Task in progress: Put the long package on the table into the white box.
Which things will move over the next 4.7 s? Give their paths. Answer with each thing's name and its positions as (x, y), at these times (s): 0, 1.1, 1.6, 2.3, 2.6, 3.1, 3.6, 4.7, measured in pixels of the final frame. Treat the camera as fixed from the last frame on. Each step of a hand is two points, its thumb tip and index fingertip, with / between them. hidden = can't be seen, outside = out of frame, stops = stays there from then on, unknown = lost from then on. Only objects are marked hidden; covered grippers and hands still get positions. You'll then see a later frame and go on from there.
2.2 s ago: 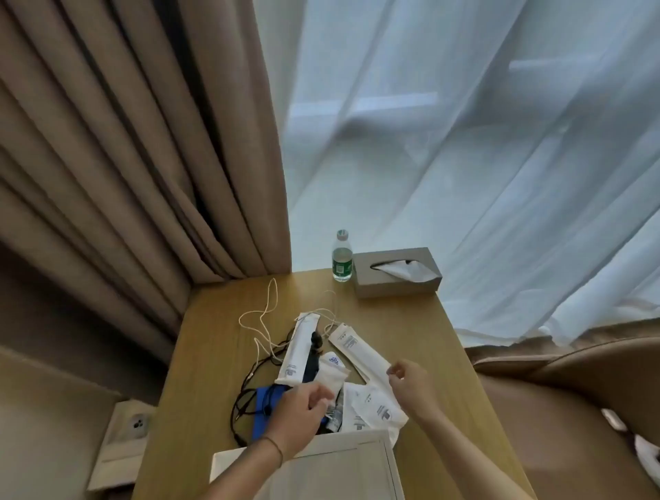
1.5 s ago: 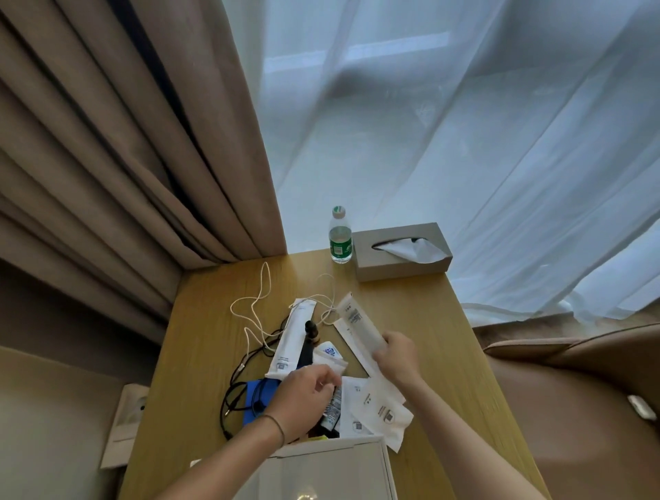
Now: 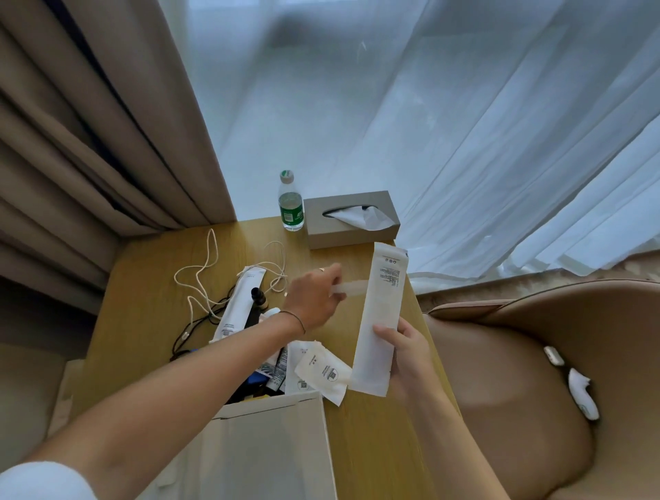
long white package: (378, 320) (223, 490) outside outside outside outside stops
long white package: (352, 288) (103, 394) (65, 451) (186, 484) (247, 495) (273, 482) stops
left hand: (344, 294)/(336, 287) (103, 406)/(74, 403) (63, 457)/(26, 456) (176, 482)/(161, 466) (237, 483)/(229, 467) (270, 467)/(261, 463) (261, 467)/(253, 440) (137, 376)/(148, 366)
right hand: (372, 328)/(368, 318) (233, 492)/(229, 473) (242, 497)/(248, 482) (256, 462)/(269, 487) (272, 456)/(271, 474) (277, 459)/(272, 472) (262, 436)/(256, 450) (220, 327)/(234, 306)

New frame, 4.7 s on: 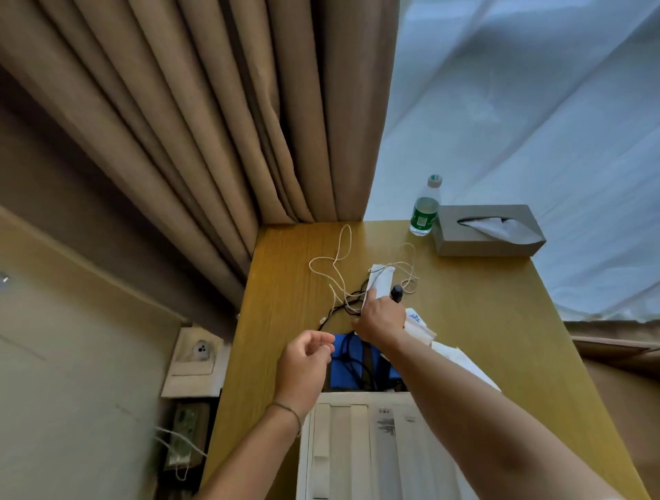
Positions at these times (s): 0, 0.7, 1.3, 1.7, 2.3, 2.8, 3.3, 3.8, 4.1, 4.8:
long white package: (377, 290) (427, 304) (487, 356) (483, 380) (450, 465) (423, 484) (440, 484) (439, 490) stops
small pinkish bag with patterned edge: (417, 332) (417, 332) (417, 339) (423, 334) (379, 358) (356, 385) (376, 434) (388, 477) outside outside
left hand: (323, 347)/(334, 340) (368, 337)/(377, 337) (425, 349)/(394, 332) (424, 348)/(411, 338) (398, 370)/(387, 358) (379, 392)/(368, 378) (384, 428)/(384, 417) (397, 463)/(389, 457) outside/(400, 497) outside/(398, 487)
right hand: (363, 318)/(374, 300) (425, 341)/(410, 309) (486, 374)/(473, 344) (492, 376)/(480, 368) (447, 435)/(448, 443) (431, 456)/(446, 480) (448, 471)/(438, 465) (440, 466)/(437, 479) (448, 451)/(461, 481) (466, 423)/(463, 444)

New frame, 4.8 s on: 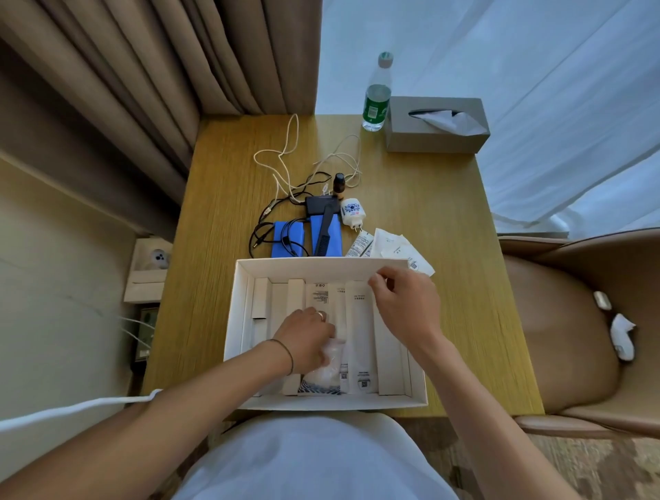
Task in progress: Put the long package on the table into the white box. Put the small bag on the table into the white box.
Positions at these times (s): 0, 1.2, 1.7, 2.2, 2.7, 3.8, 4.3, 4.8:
small white sachet: (412, 256) (417, 252) (446, 247) (459, 235) (415, 227) (326, 305) (341, 305) (358, 305)
small white sachet: (385, 244) (385, 244) (399, 256) (413, 235) (362, 211) (269, 267) (302, 300) (345, 306)
left hand: (327, 356)/(327, 338) (374, 219)/(382, 221) (404, 260)/(400, 224) (417, 234)/(416, 217) (360, 214)/(352, 204) (262, 264)/(259, 253) (290, 296)/(292, 287) (339, 305)/(342, 299)
right hand: (378, 275)/(375, 292) (414, 252)/(416, 244) (444, 238)/(442, 238) (458, 222)/(453, 229) (417, 233)/(407, 221) (331, 318)/(333, 313) (344, 292)/(358, 311) (383, 269)/(378, 280)

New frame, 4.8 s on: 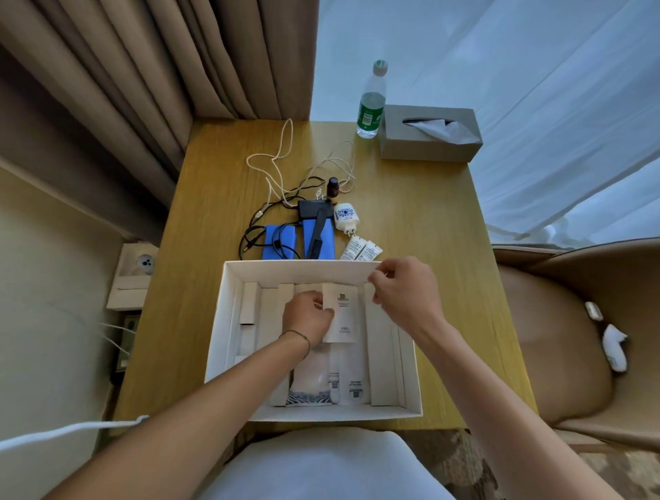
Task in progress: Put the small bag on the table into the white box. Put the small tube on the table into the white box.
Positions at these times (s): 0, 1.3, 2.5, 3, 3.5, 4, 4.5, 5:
small white sachet: (338, 312) (318, 304) stops
small white tube with black cap: (368, 253) (363, 265) (419, 222) (392, 227) (364, 313) (362, 357) (365, 370) (363, 369)
small white tube with black cap: (353, 248) (353, 248) (380, 233) (328, 229) (295, 284) (309, 330) (332, 352) (341, 369)
left hand: (332, 311)/(334, 305) (325, 230)/(334, 231) (384, 239)/(369, 232) (339, 222)/(325, 229) (304, 277)/(291, 252) (320, 323)/(312, 295) (341, 346)/(334, 330) (342, 342)/(341, 330)
right hand: (378, 273)/(372, 284) (371, 261)/(362, 254) (416, 220)/(417, 222) (396, 223)/(394, 225) (352, 305)/(348, 284) (353, 338)/(351, 323) (363, 337)/(362, 332) (366, 323)/(360, 315)

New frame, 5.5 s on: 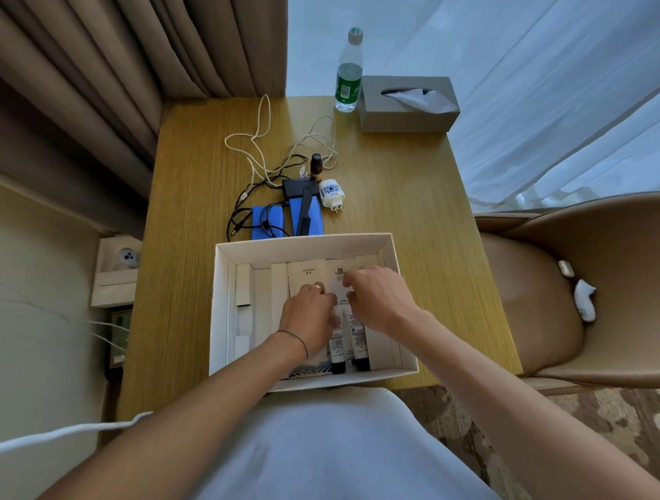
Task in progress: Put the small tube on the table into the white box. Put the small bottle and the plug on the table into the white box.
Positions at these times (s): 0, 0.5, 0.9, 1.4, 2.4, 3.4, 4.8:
white plug with blue print: (331, 194) (331, 194) (331, 194) (328, 193) (368, 177) (265, 286) (261, 281)
small brown bottle with black cap: (316, 165) (316, 165) (316, 165) (316, 165) (320, 160) (192, 239) (260, 362)
left hand: (336, 312)/(333, 301) (305, 243)/(314, 233) (291, 201)/(300, 192) (283, 194)/(291, 188) (330, 162)/(316, 159) (199, 240)/(195, 230) (262, 350)/(258, 336)
right hand: (353, 287)/(350, 285) (352, 217)/(341, 218) (348, 192)/(341, 180) (325, 202)/(328, 184) (362, 174)/(353, 165) (252, 286)/(268, 300) (282, 279)/(283, 282)

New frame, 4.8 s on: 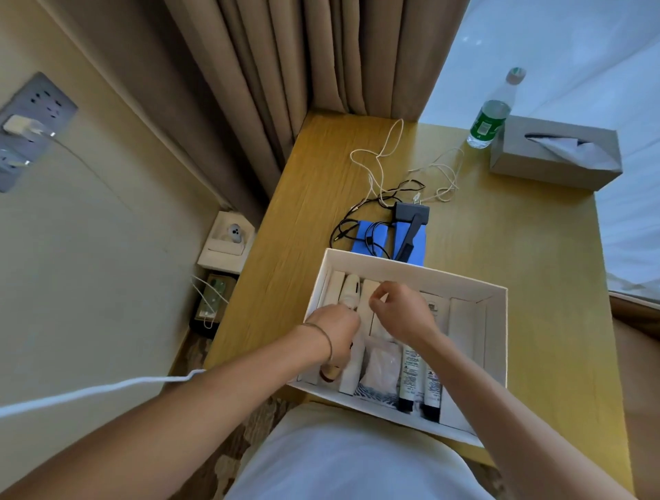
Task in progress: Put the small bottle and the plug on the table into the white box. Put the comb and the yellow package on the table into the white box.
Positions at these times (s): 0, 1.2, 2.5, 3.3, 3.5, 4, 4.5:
black comb: (408, 239) (408, 239) (469, 216) (501, 198) (500, 190) (474, 214) (479, 251)
yellow tea packet: hidden hidden (428, 276) (435, 242) (433, 241) (398, 310) (401, 317)
left hand: (337, 357)/(339, 344) (391, 259)/(390, 261) (430, 268)/(435, 259) (433, 231)/(438, 230) (425, 235)/(434, 234) (390, 304)/(405, 295) (387, 311)/(408, 293)
right hand: (373, 296)/(373, 300) (425, 225)/(418, 232) (484, 208)/(483, 215) (522, 207)/(521, 212) (535, 201)/(523, 210) (516, 223)/(503, 231) (531, 252)/(523, 262)

